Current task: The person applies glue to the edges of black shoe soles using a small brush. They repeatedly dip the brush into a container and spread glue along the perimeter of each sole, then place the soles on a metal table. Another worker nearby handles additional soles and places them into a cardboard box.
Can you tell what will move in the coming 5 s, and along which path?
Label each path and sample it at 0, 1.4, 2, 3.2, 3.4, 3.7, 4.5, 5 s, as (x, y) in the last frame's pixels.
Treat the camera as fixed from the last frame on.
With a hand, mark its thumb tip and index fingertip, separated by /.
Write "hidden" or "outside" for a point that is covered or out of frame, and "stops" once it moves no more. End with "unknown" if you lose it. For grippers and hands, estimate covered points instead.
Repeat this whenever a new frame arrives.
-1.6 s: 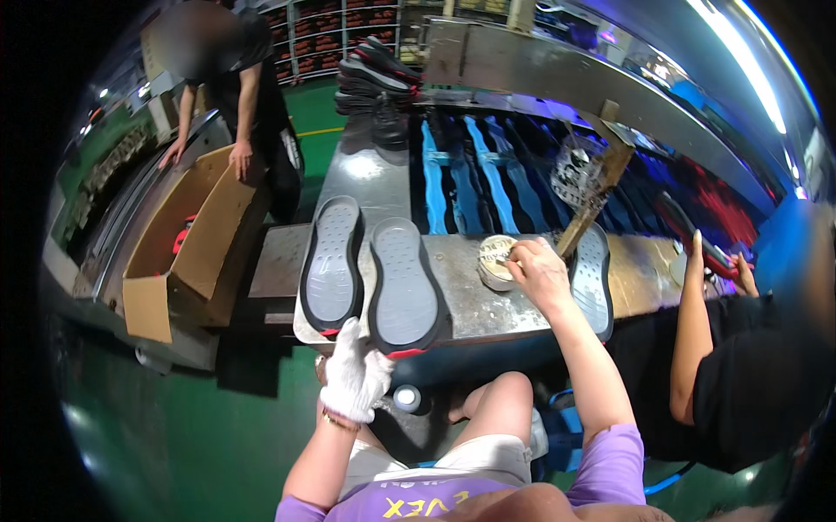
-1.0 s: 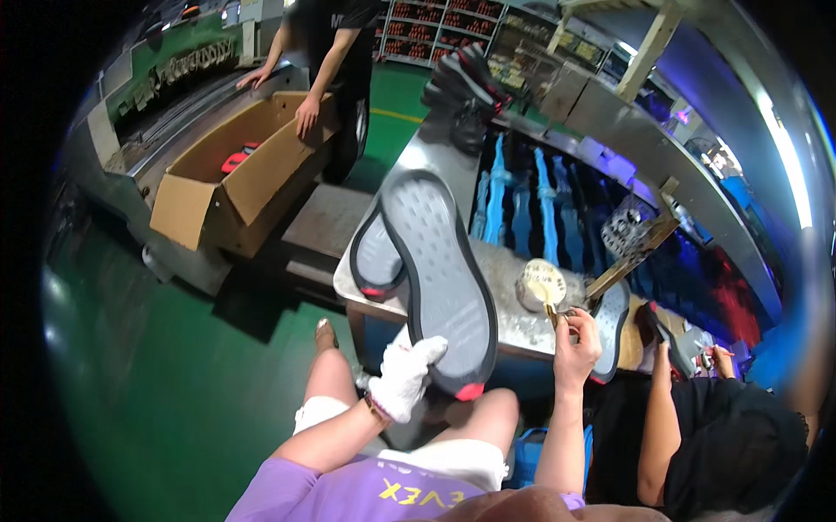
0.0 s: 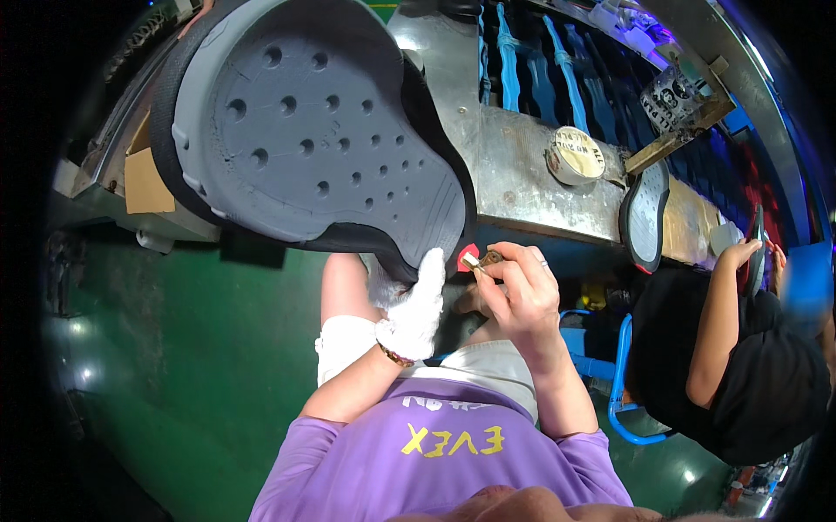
black and gray shoe sole with red tip: (327, 146) (351, 144) (367, 141) (336, 127) (333, 128) (339, 126) (346, 125) (353, 126)
small glue brush: (481, 262) (594, 163) (570, 163) (503, 249) (509, 243) (503, 246) (497, 269) (515, 253)
left hand: (454, 254)/(437, 230) (429, 243)/(402, 218) (429, 235)/(398, 210) (455, 244)/(430, 218) (468, 248)/(444, 220) (450, 247)/(422, 226) (450, 253)/(436, 228) (462, 247)/(471, 235)
right hand: (484, 273)/(493, 271) (595, 165)/(601, 163) (569, 166)/(575, 164) (504, 263)/(512, 259) (510, 257)/(518, 254) (507, 260)/(511, 254) (502, 286)/(514, 276) (521, 266)/(530, 262)

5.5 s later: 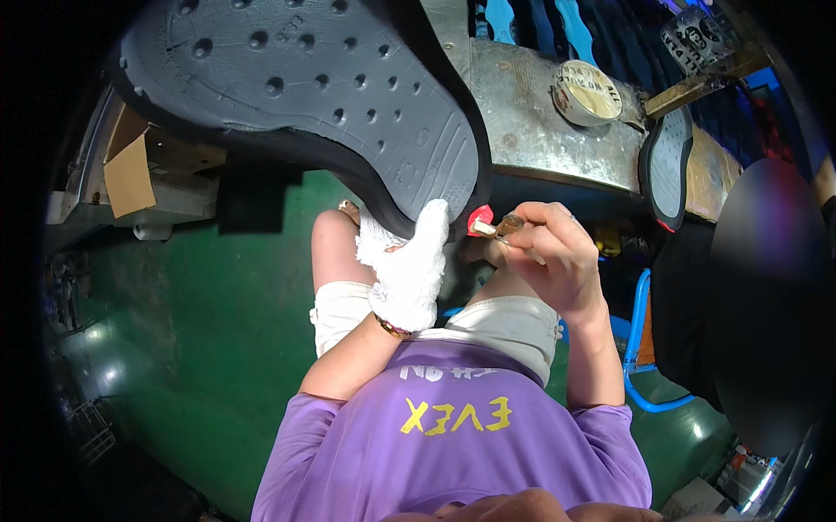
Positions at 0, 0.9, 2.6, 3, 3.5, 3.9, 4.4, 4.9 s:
black and gray shoe sole with red tip: (316, 78) (333, 101) (679, 149) stops
black and gray shoe sole with red tip: (388, 21) (388, 21) (388, 21) (388, 21) (270, 85) (196, 179) (245, 148) (260, 142)
small glue brush: (498, 230) (539, 220) hidden (476, 253) (483, 256) (519, 234) (481, 249) (500, 233)
left hand: (438, 203)/(439, 184) (422, 200)/(401, 170) (662, 195)/(647, 190) (326, 72)/(291, 69) (257, 120)/(259, 120) (338, 213)/(297, 187) (392, 243)/(356, 217) (402, 253)/(369, 226)
right hand: (507, 248)/(517, 239) (546, 230)/(559, 231) (495, 253)/(496, 256) (485, 248)/(489, 254) (491, 253)/(496, 256) (522, 245)/(531, 246) (485, 266)/(495, 260) (503, 250)/(513, 251)

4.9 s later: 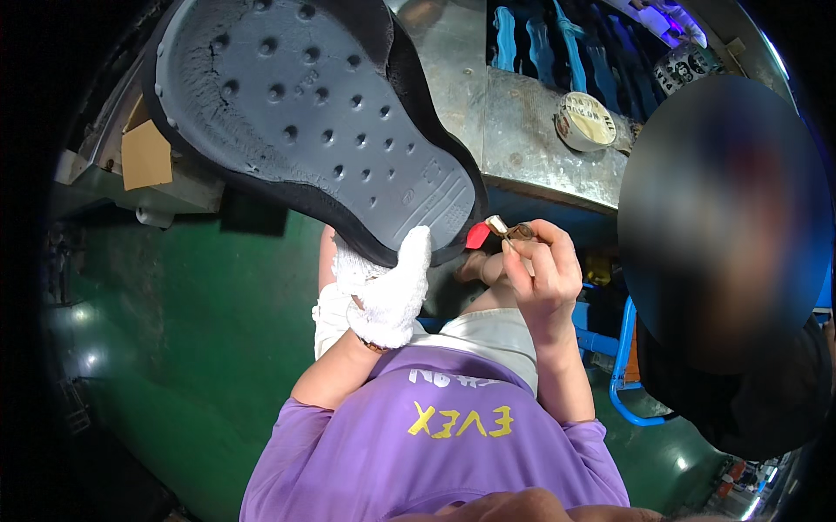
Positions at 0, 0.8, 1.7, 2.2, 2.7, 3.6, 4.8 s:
black and gray shoe sole with red tip: (320, 120) (340, 130) (345, 131) (339, 134) (330, 138) (328, 130) (320, 138)
small glue brush: (508, 231) (493, 250) (522, 240) (495, 260) (498, 262) (500, 256) (519, 241)
left hand: (423, 241)/(397, 212) (423, 233)/(382, 193) (423, 230)/(384, 194) (418, 235)/(374, 193) (422, 242)/(383, 199) (418, 235)/(363, 198) (412, 237)/(369, 201)
right hand: (509, 247)/(519, 246) (500, 269)/(511, 264) (522, 258)/(532, 253) (499, 281)/(510, 274) (499, 282)/(512, 275) (501, 282)/(513, 272) (519, 266)/(530, 260)

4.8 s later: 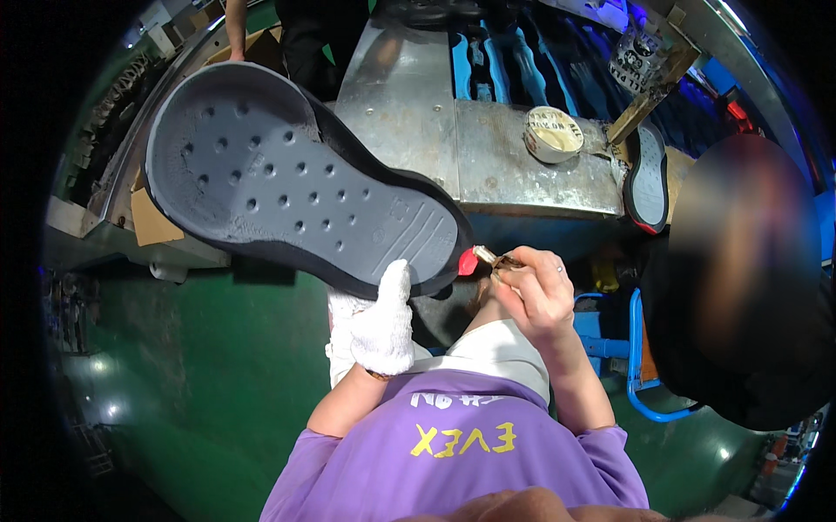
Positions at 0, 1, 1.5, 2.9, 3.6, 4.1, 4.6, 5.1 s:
black and gray shoe sole with red tip: (303, 193) (302, 197) (293, 204) (283, 211) (290, 193) (292, 198) (287, 192) (304, 176)
small glue brush: (495, 261) (509, 258) (481, 288) (484, 276) (474, 273) (496, 253) (474, 286) (488, 262)
left hand: (397, 271)/(354, 243) (399, 270)/(352, 242) (393, 269)/(350, 242) (391, 276)/(355, 251) (385, 267)/(339, 240) (388, 267)/(347, 242) (383, 256)/(338, 233) (413, 258)/(378, 229)
right hand: (500, 284)/(507, 277) (511, 278)/(520, 272) (489, 307)/(498, 300) (487, 293)/(497, 287) (482, 297)/(489, 287) (501, 275)/(508, 268) (485, 300)/(491, 294) (490, 283)/(500, 276)

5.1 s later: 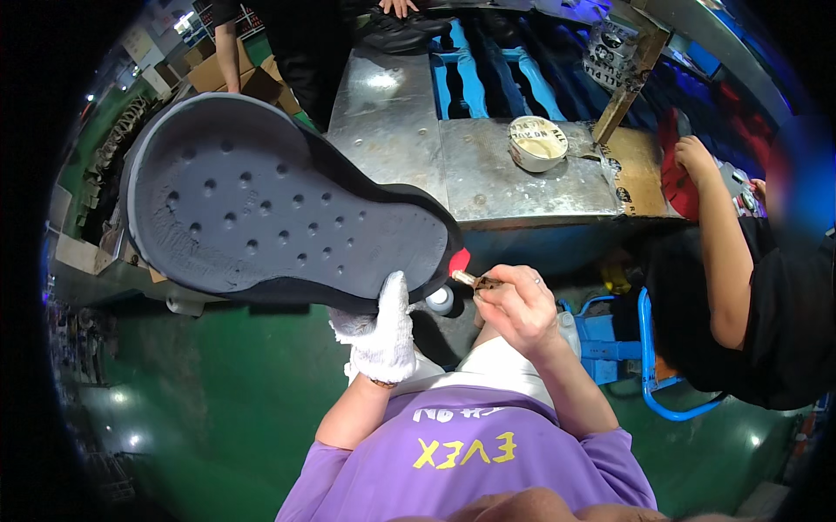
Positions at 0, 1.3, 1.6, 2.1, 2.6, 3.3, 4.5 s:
black and gray shoe sole with red tip: (287, 219) (640, 179) stops
small glue brush: (475, 282) hidden (488, 316) (469, 316) (469, 319) stops
left hand: (400, 285)/(364, 260) (641, 194)/(616, 170) (575, 219)/(576, 227) (431, 302)/(429, 301) (451, 302)/(448, 304) (445, 300)/(441, 306) (449, 306)/(446, 310)
right hand: (480, 302)/(488, 295) (489, 314)/(494, 311) (487, 312)/(492, 313) (472, 310)/(479, 310) (472, 314)/(480, 312) (467, 315)/(476, 314) (469, 318)/(477, 319)

